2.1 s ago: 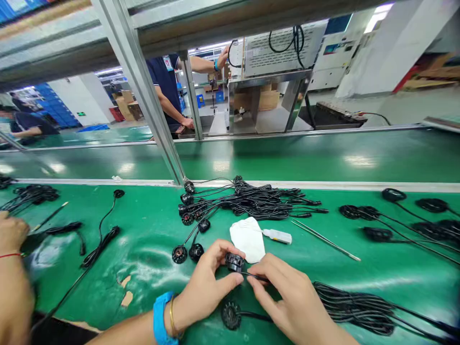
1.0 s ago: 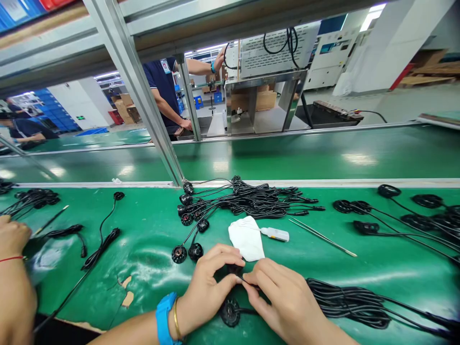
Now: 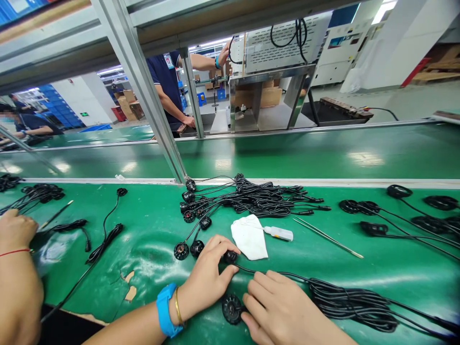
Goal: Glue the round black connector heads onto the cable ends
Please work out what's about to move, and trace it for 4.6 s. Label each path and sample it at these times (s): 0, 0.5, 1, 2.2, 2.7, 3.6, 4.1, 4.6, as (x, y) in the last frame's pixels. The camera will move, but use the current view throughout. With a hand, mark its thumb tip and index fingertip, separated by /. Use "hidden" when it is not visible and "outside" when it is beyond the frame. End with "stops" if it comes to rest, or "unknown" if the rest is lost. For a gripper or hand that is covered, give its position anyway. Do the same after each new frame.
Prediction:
round black connector head with cable: (232, 309) (242, 287) (246, 285) (230, 314) stops
round black connector head with cable: hidden hidden hidden hidden hidden (195, 208) (215, 235) (226, 256)
left hand: (233, 267)/(241, 258) (236, 280)/(243, 252) (245, 290)/(261, 281) (182, 218)/(190, 216) (194, 221)/(205, 208) (197, 214)/(195, 201) (220, 246)/(218, 229) (239, 269)/(232, 247)
right hand: (246, 309)/(254, 314) (259, 299)/(263, 312) (258, 290)/(261, 303) (275, 213)/(271, 213) (275, 211)/(272, 211) (299, 200)/(274, 188) (343, 200)/(316, 192) (345, 295)/(323, 270)

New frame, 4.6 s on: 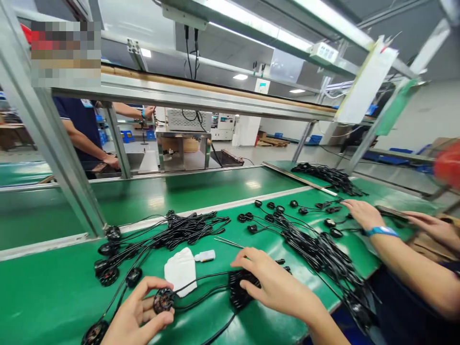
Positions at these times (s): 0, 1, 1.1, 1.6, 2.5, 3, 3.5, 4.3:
round black connector head with cable: (164, 300) (175, 295) (175, 296) (176, 294) (172, 303) (176, 300) stops
left hand: (176, 305)/(170, 288) (174, 304)/(176, 285) (175, 305)/(176, 286) (177, 300)/(180, 279) (179, 297)/(181, 289) (180, 308)/(183, 281) (181, 300)/(182, 280) (184, 306)/(182, 284)
right hand: (245, 280)/(233, 269) (195, 294)/(188, 291) (196, 298)/(187, 294) (201, 300)/(187, 292) (187, 306)/(189, 317) (192, 298)/(194, 313) (190, 296)/(188, 297) (191, 301)/(194, 316)

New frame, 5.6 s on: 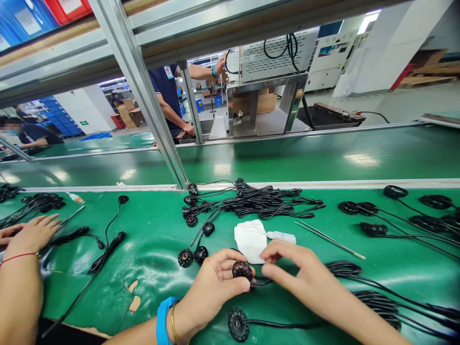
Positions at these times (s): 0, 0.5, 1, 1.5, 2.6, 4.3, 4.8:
round black connector head with cable: (242, 272) (243, 276) (240, 270) (238, 263) (237, 261) (239, 266) (239, 266)
small white glue bottle: (283, 237) (286, 232) (290, 228) (287, 231) (302, 248) (284, 238) (284, 238)
left hand: (253, 283)/(246, 261) (258, 291)/(248, 268) (252, 283)/(242, 263) (249, 275)/(238, 258) (246, 270)/(235, 256) (253, 280)/(238, 261) (250, 277)/(244, 258)
right hand: (264, 262)/(265, 261) (278, 232)/(275, 227) (279, 230)/(278, 223) (278, 233)/(277, 225) (291, 248)/(288, 246) (256, 285)/(256, 283) (259, 274)/(262, 281)

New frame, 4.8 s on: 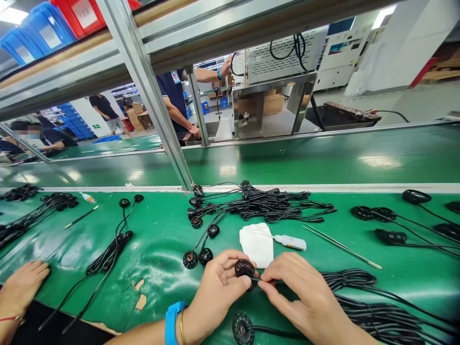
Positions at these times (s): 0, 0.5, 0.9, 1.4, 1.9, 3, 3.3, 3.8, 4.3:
round black connector head with cable: (244, 269) (243, 278) (246, 279) (245, 267) (245, 274) (243, 275) (246, 277) (251, 282) (250, 283)
metal tweezers: (342, 246) (342, 246) (342, 246) (338, 239) (334, 232) (292, 275) (293, 282) (304, 305) (291, 284)
left hand: (256, 281)/(250, 262) (247, 293)/(251, 272) (247, 289)/(251, 273) (253, 275)/(250, 256) (254, 287)/(253, 264) (255, 288)/(254, 270) (257, 292)/(256, 275) (261, 301)/(262, 280) (262, 302)/(262, 284)
right hand: (265, 279)/(268, 286) (259, 287)/(267, 295) (262, 286)/(272, 293) (295, 241)/(297, 242) (319, 245)/(326, 247) (269, 275)/(268, 278) (272, 279)/(271, 284) (273, 290)/(272, 294) (274, 284)/(268, 284)

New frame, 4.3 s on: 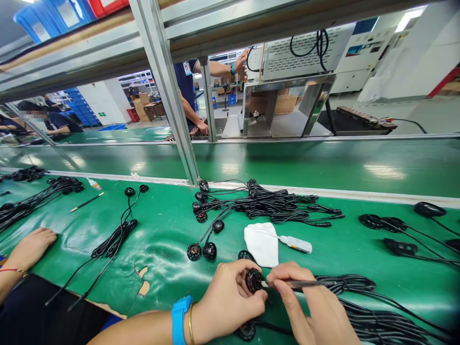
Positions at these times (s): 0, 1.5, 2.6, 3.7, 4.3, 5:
round black connector head with cable: (254, 280) (254, 282) (255, 285) stops
metal tweezers: (298, 284) (297, 290) (308, 291) (296, 291) (283, 282) (294, 287)
left hand: (266, 299)/(266, 282) (266, 302)/(268, 290) (267, 307)/(271, 296) (265, 310)/(271, 301) (261, 310)/(268, 302) (265, 308)/(270, 297)
right hand: (282, 282)/(275, 281) (283, 289)/(275, 288) (289, 294)/(282, 292) (282, 297)/(278, 298) (274, 288)/(267, 294) (278, 286)/(279, 294)

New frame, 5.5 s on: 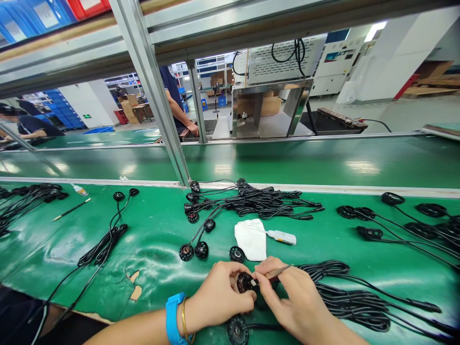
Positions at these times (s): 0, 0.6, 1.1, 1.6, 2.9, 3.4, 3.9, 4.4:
metal tweezers: (273, 274) (271, 273) (276, 271) (270, 272) (282, 272) (278, 274) (270, 269) (293, 258)
left hand: (255, 300)/(258, 289) (255, 302)/(258, 291) (254, 300)/(257, 291) (252, 302)/(258, 291) (255, 300)/(260, 286) (258, 300)/(260, 285) (255, 297)/(262, 285) (257, 297)/(259, 280)
right hand: (263, 275)/(263, 284) (262, 275)/(260, 281) (264, 273)/(263, 276) (259, 273)/(257, 276) (265, 272)/(263, 276) (262, 273)/(260, 276) (259, 269)/(257, 273) (272, 259)/(271, 262)

